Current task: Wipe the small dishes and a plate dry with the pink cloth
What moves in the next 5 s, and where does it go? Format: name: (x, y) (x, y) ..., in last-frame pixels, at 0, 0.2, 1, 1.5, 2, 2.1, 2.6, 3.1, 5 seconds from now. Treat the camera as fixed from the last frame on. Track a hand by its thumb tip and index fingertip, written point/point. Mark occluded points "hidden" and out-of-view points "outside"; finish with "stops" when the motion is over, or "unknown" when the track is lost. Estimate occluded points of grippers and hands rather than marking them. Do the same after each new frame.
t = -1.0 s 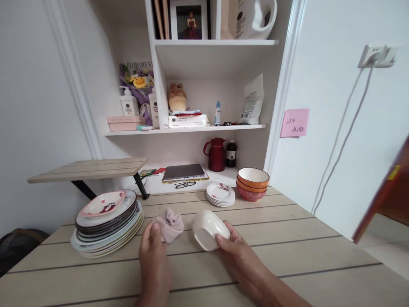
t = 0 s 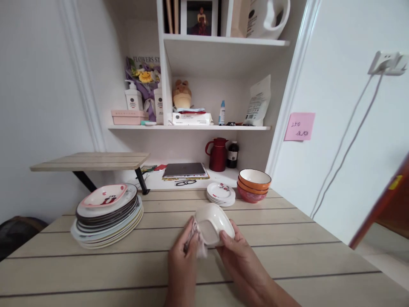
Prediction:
small white square dish: (214, 224) (214, 224) (219, 220) (217, 242) (231, 210) (231, 208) (219, 183) (217, 186) (222, 188)
pink cloth: (197, 240) (214, 259) (209, 253) (211, 242) (199, 242) (197, 240) (191, 236) (192, 236) hidden
left hand: (202, 235)/(196, 222) (208, 240)/(207, 232) (203, 234)/(201, 228) (206, 239)/(207, 221) (199, 244)/(200, 239) (197, 241)/(196, 235) (193, 232)/(188, 227) (192, 230)/(187, 227) unknown
right hand: (222, 232)/(221, 220) (218, 237)/(218, 231) (228, 220)/(221, 216) (211, 238)/(206, 233) (242, 209)/(235, 207) (241, 207)/(232, 206) (218, 188)/(216, 191) (220, 192)/(218, 194) (126, 192)/(131, 193)

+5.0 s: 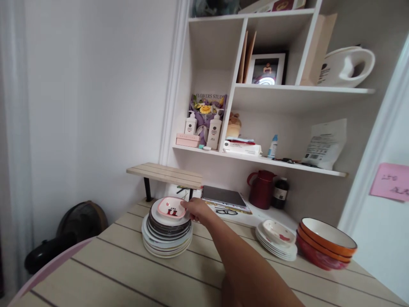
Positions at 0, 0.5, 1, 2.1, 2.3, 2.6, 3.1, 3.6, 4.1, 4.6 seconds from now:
pink-rimmed cat dish: (171, 209) (174, 209) (196, 207) (289, 294) (294, 306) outside outside outside stops
right hand: (182, 205)/(184, 207) (182, 206)/(185, 205) (203, 205)/(202, 204) (294, 285)/(291, 278) (293, 296)/(284, 281) outside/(279, 284) (289, 287)/(277, 280) (287, 297)/(277, 286) (294, 306)/(275, 286) outside/(277, 289)

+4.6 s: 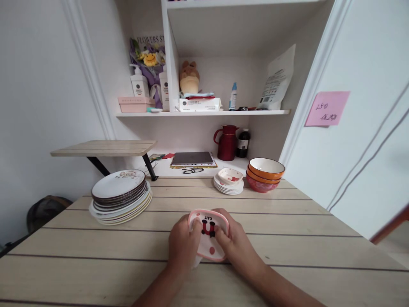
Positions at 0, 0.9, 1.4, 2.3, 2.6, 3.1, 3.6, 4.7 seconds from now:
pink cloth: (196, 262) (207, 222) (205, 225) (205, 233) (204, 229) (205, 251) (203, 257) (206, 204)
pink-rimmed cat dish: (209, 234) (226, 209) (230, 206) (236, 203) (234, 202) (232, 201) (229, 202) (214, 224)
left hand: (196, 220)/(200, 229) (186, 204)/(188, 201) (193, 216)/(181, 196) (193, 214)/(194, 213) (209, 259)/(213, 240) (202, 238)/(199, 245) (195, 247)/(195, 228) (200, 203)/(197, 202)
right hand: (216, 230)/(207, 221) (225, 217)/(220, 206) (229, 210)/(227, 204) (236, 208)/(238, 200) (234, 208)/(236, 200) (232, 209)/(232, 197) (232, 211)/(229, 196) (221, 205)/(210, 203)

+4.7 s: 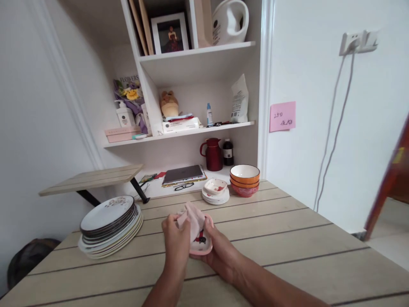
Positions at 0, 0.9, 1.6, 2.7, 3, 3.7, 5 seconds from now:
pink cloth: (192, 219) (195, 222) (199, 227) (200, 234) (206, 244) (216, 253) (219, 255)
pink-rimmed cat dish: (200, 238) (206, 229) (210, 229) (201, 226) (200, 228) (206, 234) (207, 234)
left hand: (186, 219)/(183, 219) (202, 267)/(211, 238) (186, 240)/(198, 234) (204, 245)/(214, 235) (204, 246)/(212, 243) (215, 258)/(222, 251) (212, 255)/(218, 252)
right hand: (204, 218)/(196, 218) (206, 218)/(202, 213) (213, 212)/(206, 210) (210, 215)/(201, 213) (207, 215)/(200, 219) (207, 219)/(201, 219) (210, 222)/(202, 220)

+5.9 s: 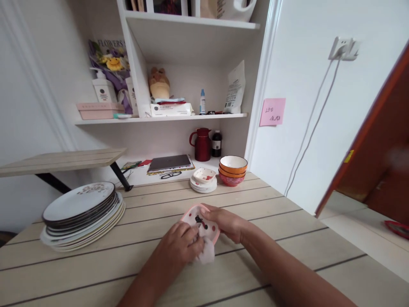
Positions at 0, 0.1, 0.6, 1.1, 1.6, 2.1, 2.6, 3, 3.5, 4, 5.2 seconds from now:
pink cloth: (205, 250) (207, 251) (203, 238) (204, 242) (207, 243) (200, 235) (211, 246) (205, 248) (204, 246) (201, 231) (207, 238)
pink-rimmed cat dish: (201, 224) (202, 225) (194, 216) (192, 219) (195, 220) (186, 215) (203, 220) (200, 218) (199, 216) (195, 218) (194, 221)
left hand: (197, 245)/(203, 243) (197, 245)/(203, 244) (197, 240)/(204, 233) (194, 238)/(199, 235) (199, 242)/(205, 236) (189, 231)/(195, 226) (201, 243)/(208, 236) (199, 252)/(202, 227) (200, 257)/(205, 226) (201, 238)/(206, 229) (209, 251)/(215, 248)
right hand: (198, 210)/(194, 215) (199, 209)/(194, 216) (198, 204)/(191, 204) (198, 215)/(190, 208) (197, 206)/(192, 206) (195, 212)/(190, 214) (201, 206)/(198, 208) (201, 204)/(197, 207) (201, 202)/(197, 204) (200, 202)/(195, 205) (197, 208)/(192, 211)

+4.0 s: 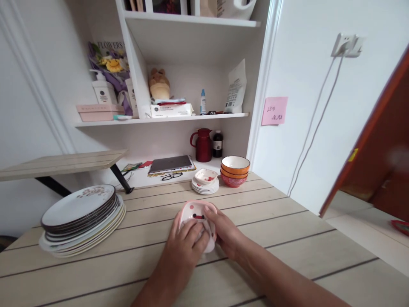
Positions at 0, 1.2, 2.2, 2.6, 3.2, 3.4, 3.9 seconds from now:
pink cloth: (204, 235) (210, 242) (206, 243) (204, 250) (205, 236) (208, 238) (204, 240)
left hand: (204, 242)/(210, 233) (213, 255)/(219, 252) (204, 246)/(210, 240) (201, 249)/(206, 246) (203, 244)/(207, 239) (204, 247)/(209, 243) (196, 243)/(203, 237)
right hand: (203, 205)/(198, 207) (200, 210)/(194, 214) (199, 210)/(194, 215) (202, 212)/(193, 210) (201, 205)/(195, 205) (201, 208)/(196, 211) (201, 211)/(195, 206)

